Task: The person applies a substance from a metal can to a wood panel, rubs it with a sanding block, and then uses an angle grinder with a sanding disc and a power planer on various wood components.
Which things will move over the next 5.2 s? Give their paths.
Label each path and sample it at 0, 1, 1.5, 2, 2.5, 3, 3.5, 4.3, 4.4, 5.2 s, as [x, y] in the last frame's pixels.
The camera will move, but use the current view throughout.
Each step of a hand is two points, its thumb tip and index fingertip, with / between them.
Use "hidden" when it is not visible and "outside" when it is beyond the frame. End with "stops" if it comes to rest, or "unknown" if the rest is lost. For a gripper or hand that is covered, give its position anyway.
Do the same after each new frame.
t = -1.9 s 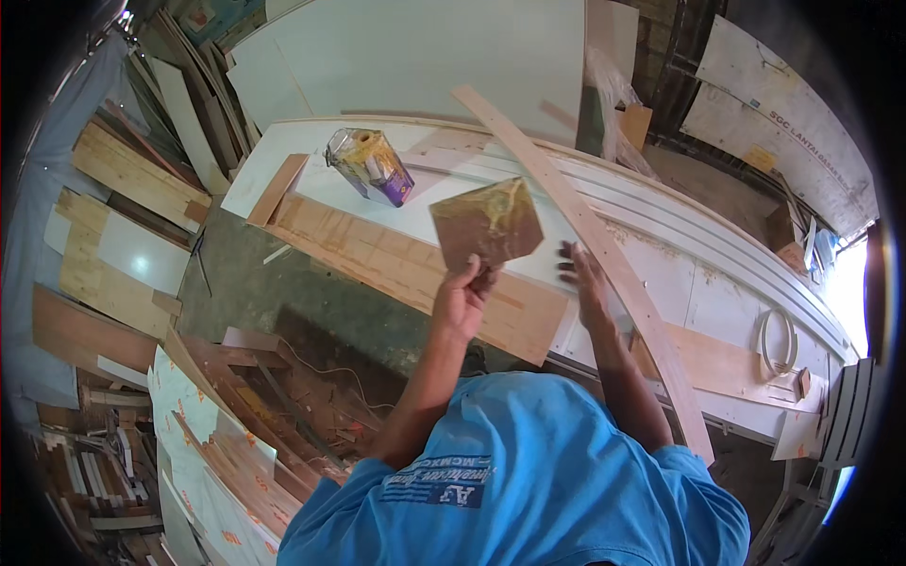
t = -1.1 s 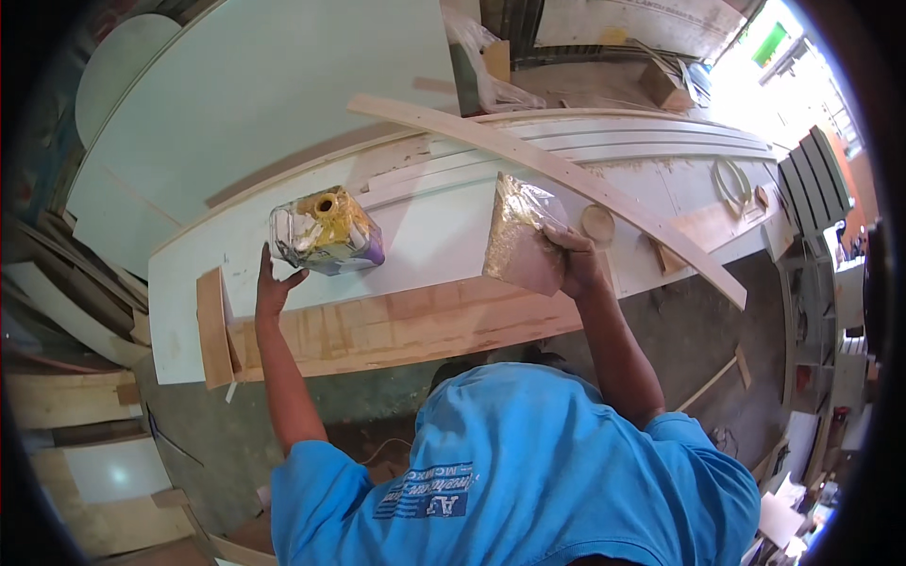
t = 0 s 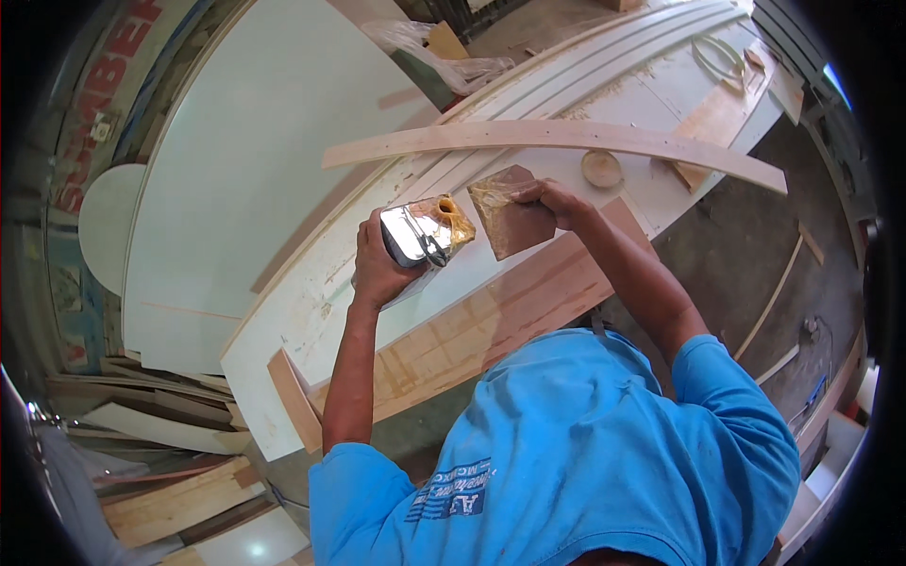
brown glue-stained spreader card: [511, 212] [506, 228] [506, 230] [494, 224] [487, 211] [462, 112] [428, 188] [851, 222] [862, 257] [852, 267]
purple and yellow metal glue can: [422, 241] [435, 255] [428, 260] [416, 268] [419, 271] [415, 267] [398, 252] [379, 276] stops
left hand: [424, 264]/[384, 208] [433, 276]/[401, 196] [427, 281]/[392, 199] [416, 291]/[378, 217] [415, 301]/[374, 228] [418, 287]/[368, 231] [406, 261]/[349, 229] [369, 299]/[330, 277] [376, 291]/[337, 273] [776, 156]/[771, 144]
right hand: [515, 196]/[505, 197] [511, 209]/[500, 212] [511, 214]/[497, 215] [498, 206]/[488, 207] [487, 189]/[471, 190] [482, 107]/[467, 92] [451, 189]/[438, 180] [855, 255]/[855, 235] [863, 286]/[865, 269] [859, 285]/[858, 274]

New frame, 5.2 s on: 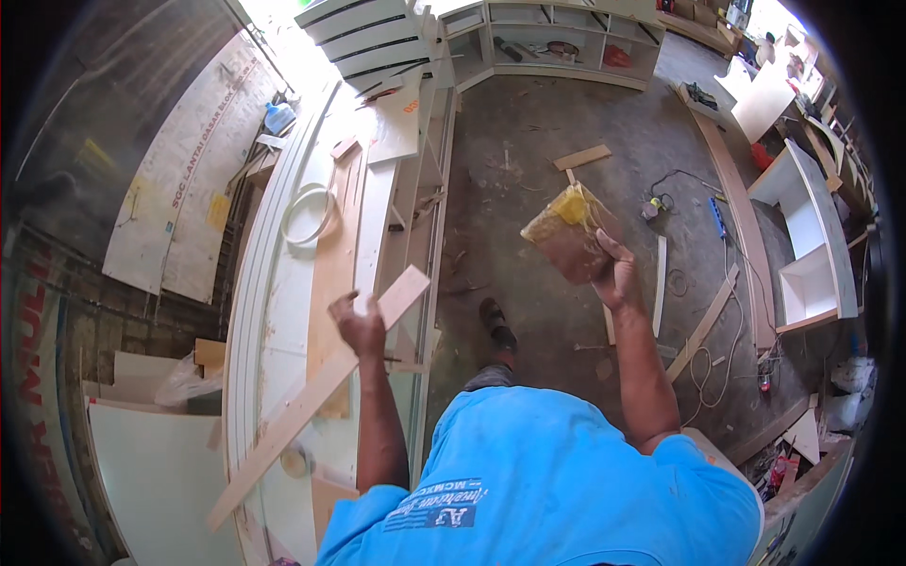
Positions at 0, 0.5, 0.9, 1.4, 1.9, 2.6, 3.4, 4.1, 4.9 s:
brown glue-stained spreader card: [572, 233] [581, 152] [544, 90] [475, 58] [413, 47] [382, 49] [376, 41] [391, 53] [388, 62]
white wood panel with orange lettering: [395, 125] [395, 125] [400, 124] [394, 67] [381, 54] [374, 54] [378, 52] [373, 57] [373, 60]
left hand: [370, 297]/[356, 293] [420, 199]/[402, 174] [410, 180]/[397, 150] [375, 111]/[374, 98] [362, 67]/[354, 70] [361, 79]/[355, 77] [360, 83]/[354, 78] [356, 84]/[350, 81] [354, 86]/[347, 84]
right hand: [603, 233]/[591, 219] [600, 145]/[591, 145] [558, 80]/[551, 83] [485, 49]/[480, 52] [424, 49]/[418, 46] [398, 54]/[384, 44] [395, 47]/[377, 36] [410, 56]/[395, 47] [403, 67]/[388, 57]

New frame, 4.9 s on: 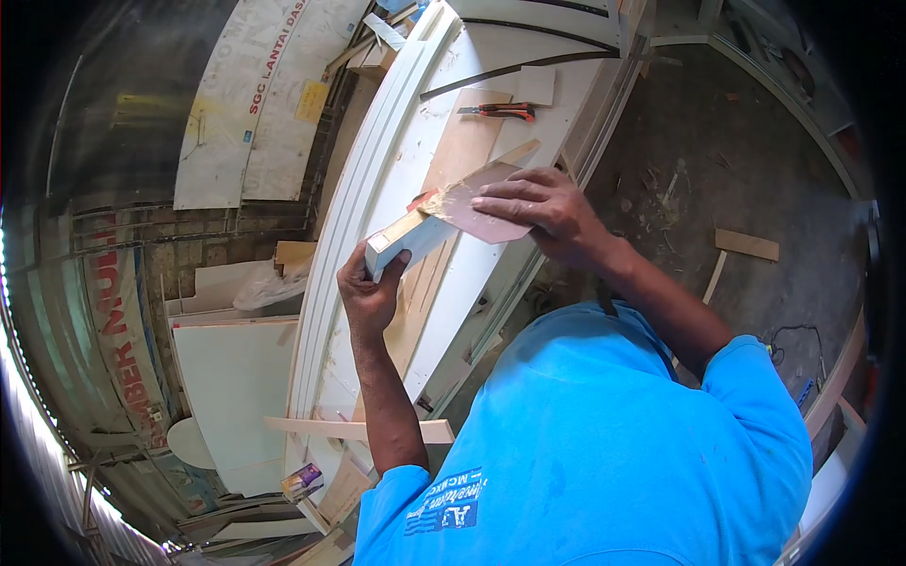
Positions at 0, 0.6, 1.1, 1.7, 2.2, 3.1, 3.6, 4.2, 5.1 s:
brown glue-stained spreader card: [481, 202] [456, 224] [519, 179] [518, 178] [537, 169] [549, 153] [553, 156] [543, 168] [617, 138]
left hand: [403, 253]/[393, 235] [406, 257]/[394, 237] [398, 260]/[386, 244] [395, 265]/[382, 247] [391, 267]/[379, 251] [385, 275]/[374, 260] [387, 279]/[375, 262] [390, 281]/[377, 263] [384, 256]/[374, 240]
right hand: [514, 216]/[481, 201] [491, 241]/[457, 227] [549, 199]/[523, 181] [546, 196]/[519, 178] [561, 204]/[536, 177] [578, 174]/[552, 154] [581, 173]/[553, 156] [569, 185]/[540, 168] [631, 156]/[623, 140]

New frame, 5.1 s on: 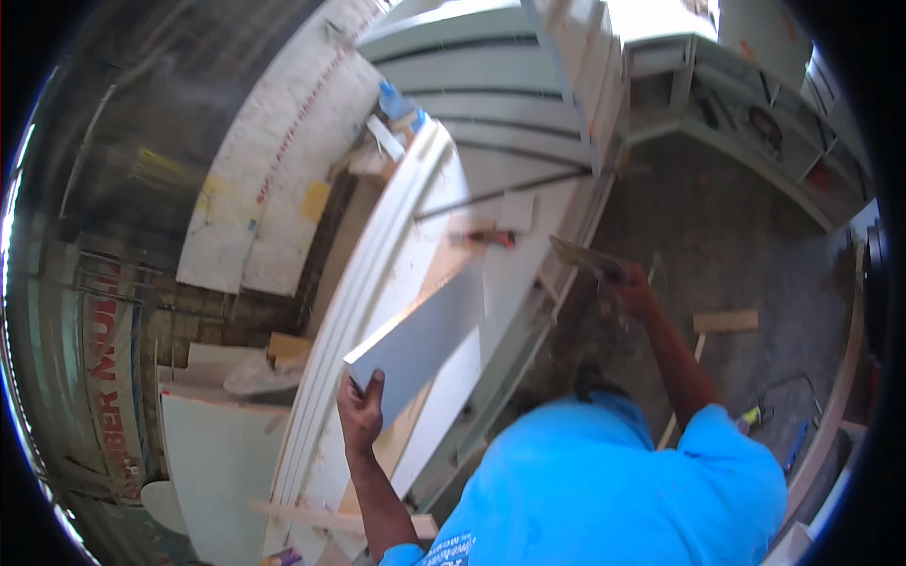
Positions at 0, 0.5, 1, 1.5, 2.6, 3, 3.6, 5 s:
brown glue-stained spreader card: [586, 260] [647, 245] [652, 259] [623, 253] [385, 362] [376, 347] [406, 304] [462, 242]
white wood panel with orange lettering: [419, 337] [428, 328] [421, 314] [395, 306] [382, 323] [383, 306] [380, 315] [386, 315]
left hand: [379, 373]/[370, 357] [395, 306]/[385, 300] [419, 302]/[410, 273] [358, 318]/[343, 315] [370, 351]/[364, 335] [365, 343]/[359, 325] [364, 339]/[354, 327] [351, 349]/[340, 337]
right hand: [598, 276]/[591, 261] [656, 264]/[656, 252] [664, 277]/[662, 265] [635, 268]/[634, 257] [422, 368]/[383, 364] [410, 352]/[376, 347] [433, 314]/[407, 307] [491, 250]/[463, 244]

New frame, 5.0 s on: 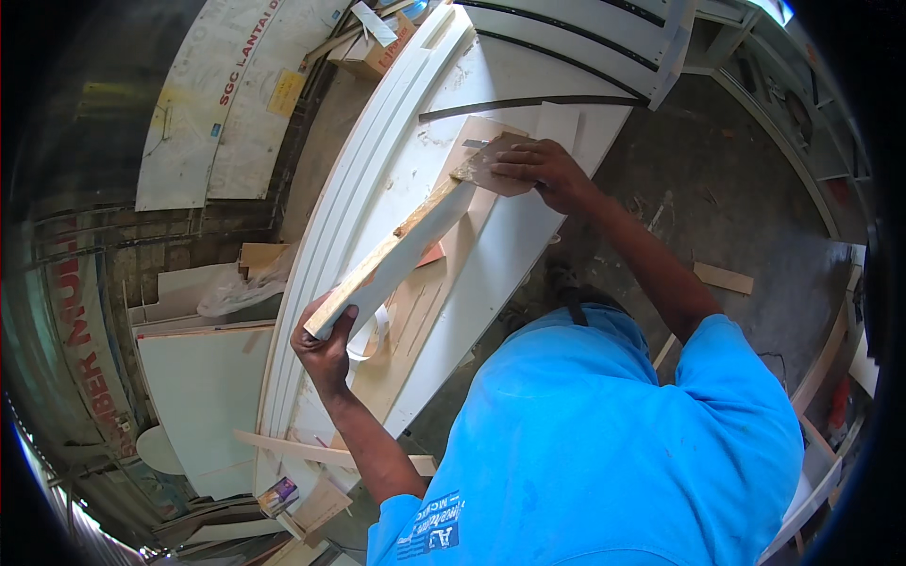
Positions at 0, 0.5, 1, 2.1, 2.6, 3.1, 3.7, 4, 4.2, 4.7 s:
brown glue-stained spreader card: [494, 164] [506, 152] [526, 145] [464, 221] [384, 330] [474, 230] [458, 235] [439, 279] [474, 213] [531, 150]
left hand: [352, 310]/[336, 294] [347, 311]/[332, 295] [351, 308]/[334, 294] [372, 305]/[358, 290] [375, 300]/[361, 283] [367, 286]/[352, 273] [380, 297]/[363, 284] [390, 298]/[373, 283] [386, 305]/[369, 290] [377, 327]/[361, 313]
right hand: [528, 178]/[497, 167] [541, 164]/[509, 152] [549, 162]/[520, 144] [496, 244]/[463, 229] [436, 343]/[383, 336] [521, 265]/[485, 237] [507, 247]/[468, 228] [486, 291]/[439, 279] [513, 237]/[472, 219] [553, 169]/[525, 148]

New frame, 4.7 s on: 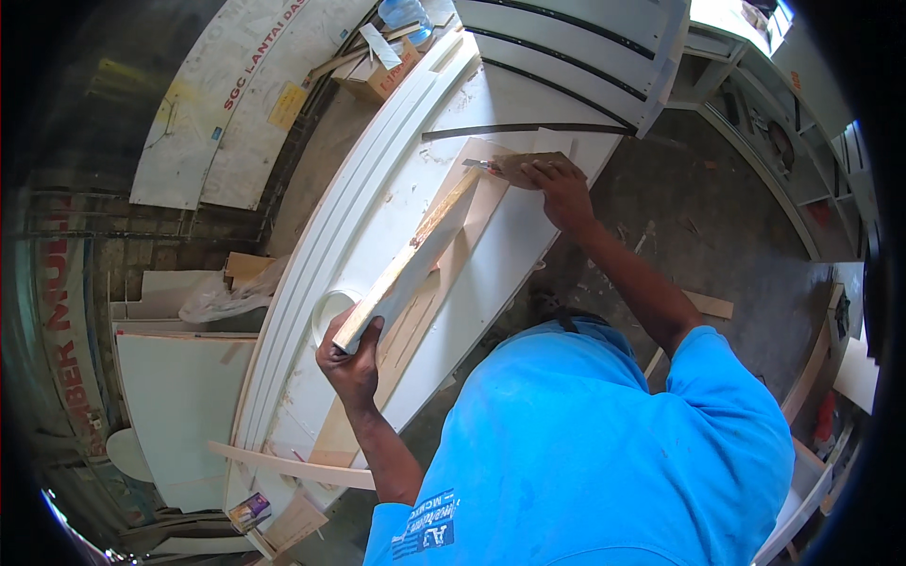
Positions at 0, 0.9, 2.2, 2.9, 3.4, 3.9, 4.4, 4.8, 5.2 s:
brown glue-stained spreader card: [527, 170] [552, 165] [387, 528] [307, 544] [282, 557] [254, 551] [238, 535] stops
white wood panel with orange lettering: [411, 260] [351, 332] outside outside outside outside outside [294, 556] [300, 532]
left hand: [377, 323]/[362, 308] [332, 413]/[315, 411] outside outside outside outside outside outside [302, 552]/[304, 542]
right hand: [546, 188]/[522, 167] [562, 165]/[558, 156] [374, 464]/[372, 465] [297, 497]/[297, 498] [273, 514]/[271, 513] [241, 514]/[242, 512] [226, 503]/[224, 500] [239, 500]/[240, 493] [407, 518]/[409, 518]

